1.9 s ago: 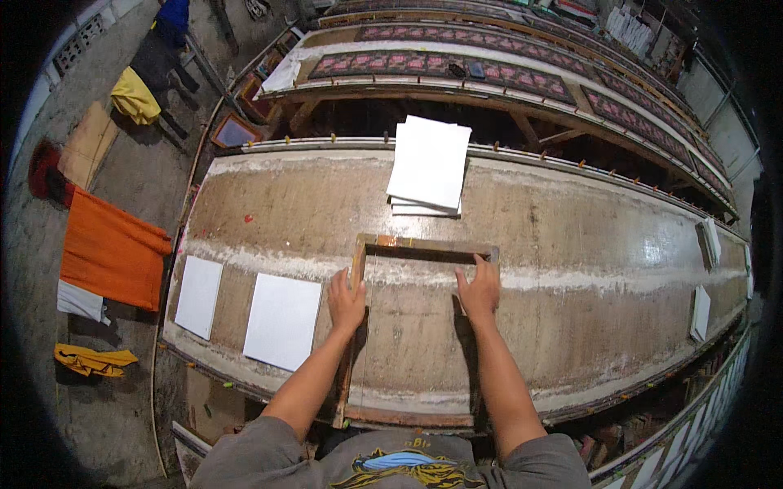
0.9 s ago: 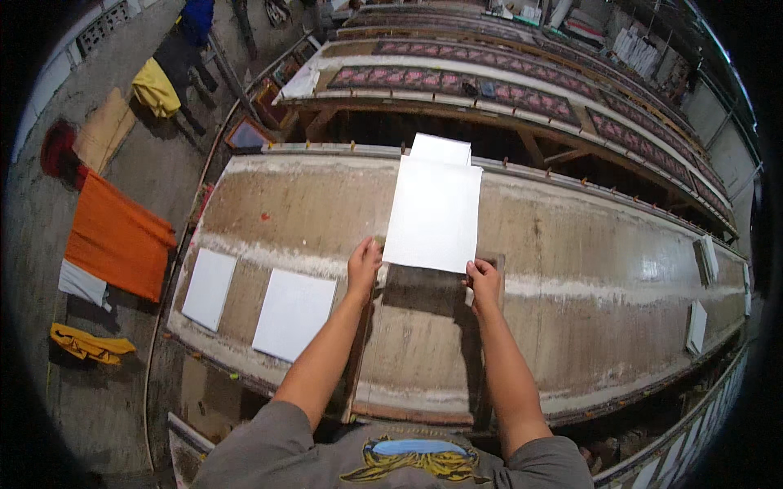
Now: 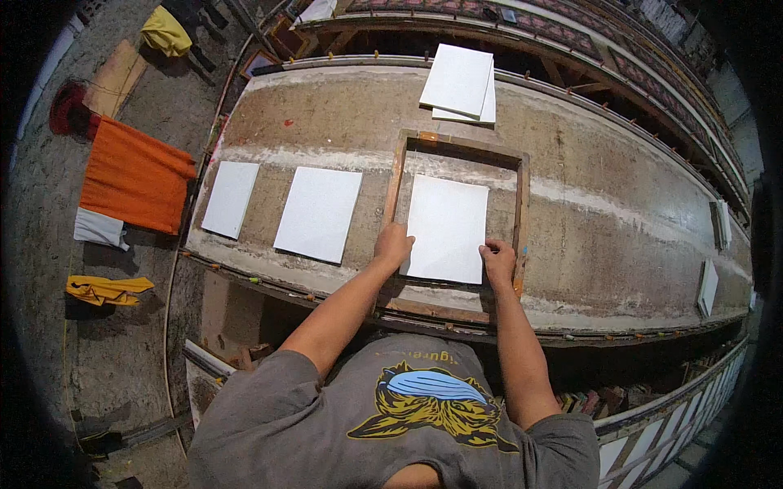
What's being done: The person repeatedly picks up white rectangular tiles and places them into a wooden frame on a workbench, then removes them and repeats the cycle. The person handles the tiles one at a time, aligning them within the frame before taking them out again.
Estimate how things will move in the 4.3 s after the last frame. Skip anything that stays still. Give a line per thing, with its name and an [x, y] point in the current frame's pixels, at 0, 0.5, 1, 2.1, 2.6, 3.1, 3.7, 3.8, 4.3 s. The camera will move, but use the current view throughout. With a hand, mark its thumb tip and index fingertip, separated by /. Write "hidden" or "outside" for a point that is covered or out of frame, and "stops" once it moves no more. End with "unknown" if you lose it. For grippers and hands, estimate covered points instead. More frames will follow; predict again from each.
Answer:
left hand: [412, 239]/[404, 235] [410, 240]/[402, 237] [409, 243]/[402, 241] [439, 236]/[429, 210] [436, 237]/[425, 208] unknown
right hand: [482, 247]/[488, 242] [479, 249]/[483, 244] [478, 252]/[483, 247] [447, 234]/[465, 211] [425, 210]/[434, 191] [444, 206]/[454, 181] [439, 256]/[455, 231] [439, 255]/[455, 229] [495, 271]/[519, 248]

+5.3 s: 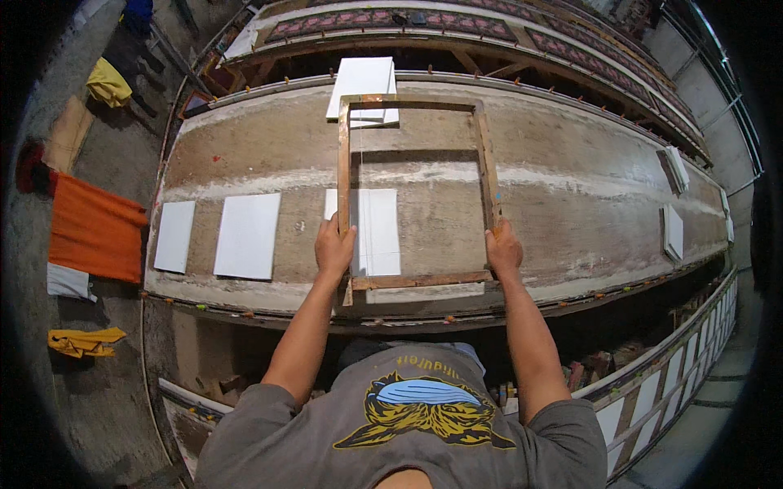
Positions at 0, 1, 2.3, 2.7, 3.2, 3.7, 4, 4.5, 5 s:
wooden frame: [418, 192] [484, 227] stops
white rectangular tile: [361, 87] [361, 87] [361, 87] [361, 87] [358, 91] [362, 93] [424, 134] [497, 207] [487, 228]
left hand: [353, 229]/[340, 214] [431, 259]/[417, 245] [432, 263]/[415, 249] [409, 214]/[398, 211] [369, 171]/[363, 172] [346, 169]/[339, 169] [390, 170]/[377, 161] [459, 229]/[448, 217] [450, 247]/[444, 247]
right hand: [490, 234]/[500, 225] [534, 264]/[544, 252] [534, 268]/[548, 252] [462, 201]/[471, 185] [377, 121]/[391, 122] [396, 129]/[395, 133] [460, 182]/[458, 180] [512, 224]/[515, 212] [501, 237]/[504, 226]

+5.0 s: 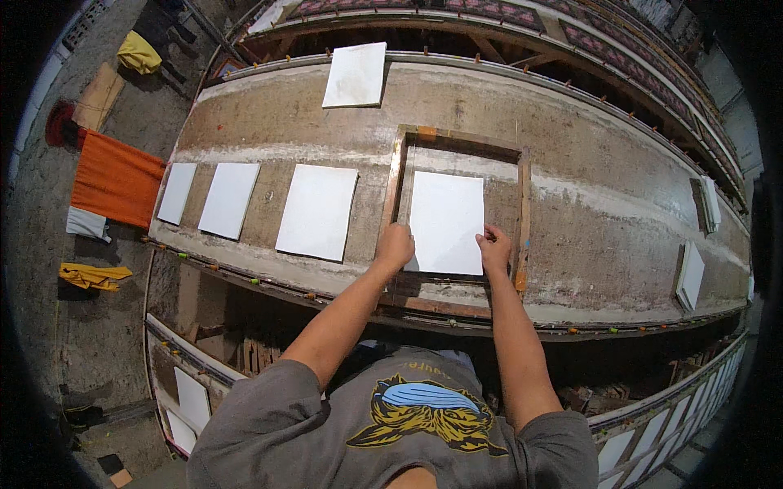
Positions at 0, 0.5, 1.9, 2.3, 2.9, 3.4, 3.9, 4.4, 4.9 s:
wooden frame: [455, 221] [455, 221] [455, 221] [455, 221] [455, 221] [455, 221] [455, 221] [457, 223] [480, 195]
left hand: [411, 237]/[407, 236] [408, 241]/[401, 242] [436, 219]/[426, 195] [441, 223]/[430, 198] [441, 224]/[429, 197] [441, 223]/[428, 198] [435, 220]/[424, 193] [390, 236]/[375, 228] [407, 211]/[393, 201]
right hand: [477, 237]/[484, 225] [472, 241]/[480, 230] [460, 217]/[474, 202] [448, 213]/[469, 193] [445, 246]/[465, 223] [449, 212]/[467, 192] [488, 226]/[509, 208] [513, 263]/[529, 250] [544, 237]/[560, 222]

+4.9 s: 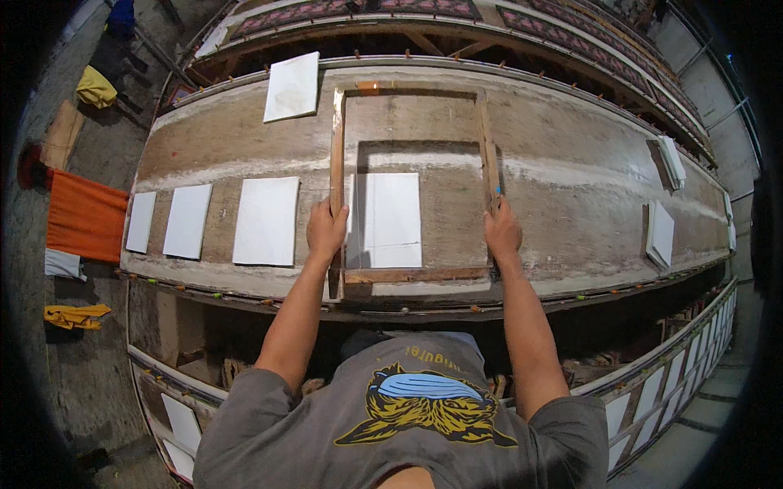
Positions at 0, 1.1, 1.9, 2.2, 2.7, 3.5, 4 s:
wooden frame: [416, 183] [507, 218] [511, 218] stops
stained white rectangular tile: [291, 87] [291, 87] [291, 87] [291, 87] [291, 87] [298, 89] [456, 128]
left hand: [346, 209]/[333, 202] [454, 241]/[439, 232] [458, 241]/[437, 231] [415, 216]/[395, 205] [329, 169]/[312, 159] [284, 152]/[282, 153] [418, 161]/[407, 148]
right hand: [489, 216]/[503, 199] [553, 245]/[563, 230] [554, 244]/[568, 230] [484, 208]/[496, 187] [326, 138]/[338, 126] [337, 112]/[338, 114] [487, 154]/[490, 144]

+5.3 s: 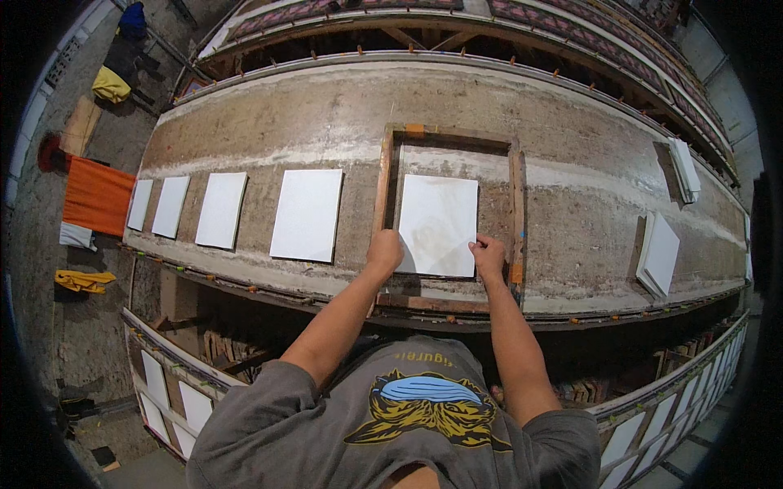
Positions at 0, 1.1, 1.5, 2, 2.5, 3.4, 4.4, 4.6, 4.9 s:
wooden frame: [450, 218] [450, 218] [450, 218] [450, 218] [450, 218] [450, 218] [513, 191] [534, 208] [542, 224]
left hand: [397, 242]/[394, 242] [413, 231]/[406, 212] [440, 217]/[428, 191] [439, 221]/[427, 194] [440, 221]/[428, 195] [426, 223]/[412, 191] [445, 214]/[428, 202] [475, 228]/[461, 215] [491, 246]/[477, 235]
right hand: [470, 245]/[474, 235] [471, 232]/[486, 221] [447, 209]/[471, 189] [446, 223]/[469, 203] [457, 187]/[464, 190] [491, 233]/[503, 234] [568, 241]/[578, 237] [581, 253]/[589, 249] [588, 267]/[594, 266]

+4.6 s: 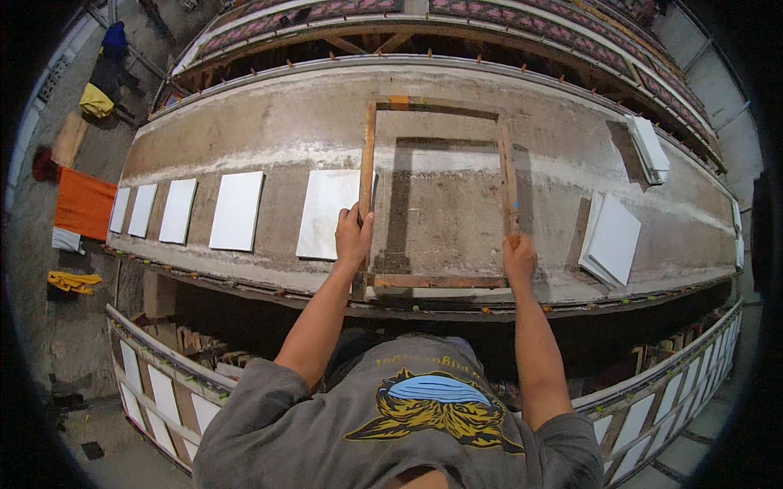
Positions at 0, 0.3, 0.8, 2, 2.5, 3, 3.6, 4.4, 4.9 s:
wooden frame: [440, 193] [456, 211] [474, 216] stops
stack of white tiles: [611, 240] [611, 240] [611, 240] [605, 241] [614, 213] [582, 103] stops
white rectangular tile: hidden hidden hidden hidden hidden hidden [588, 105] [518, 162] [464, 215]
left hand: [370, 215]/[360, 203] [395, 233]/[383, 223] [413, 236]/[400, 227] [578, 250]/[563, 242] [582, 231]/[570, 230] [575, 149]/[554, 137] [556, 147]/[543, 144] [481, 175]/[471, 164] [433, 231]/[424, 228]
right hand: [505, 239]/[516, 235] [519, 255]/[528, 254] [531, 260]/[539, 260] [604, 268]/[606, 267] [615, 246]/[621, 240] [590, 129]/[595, 126] [598, 128]/[603, 130] [549, 184]/[552, 179] [502, 228]/[506, 223]

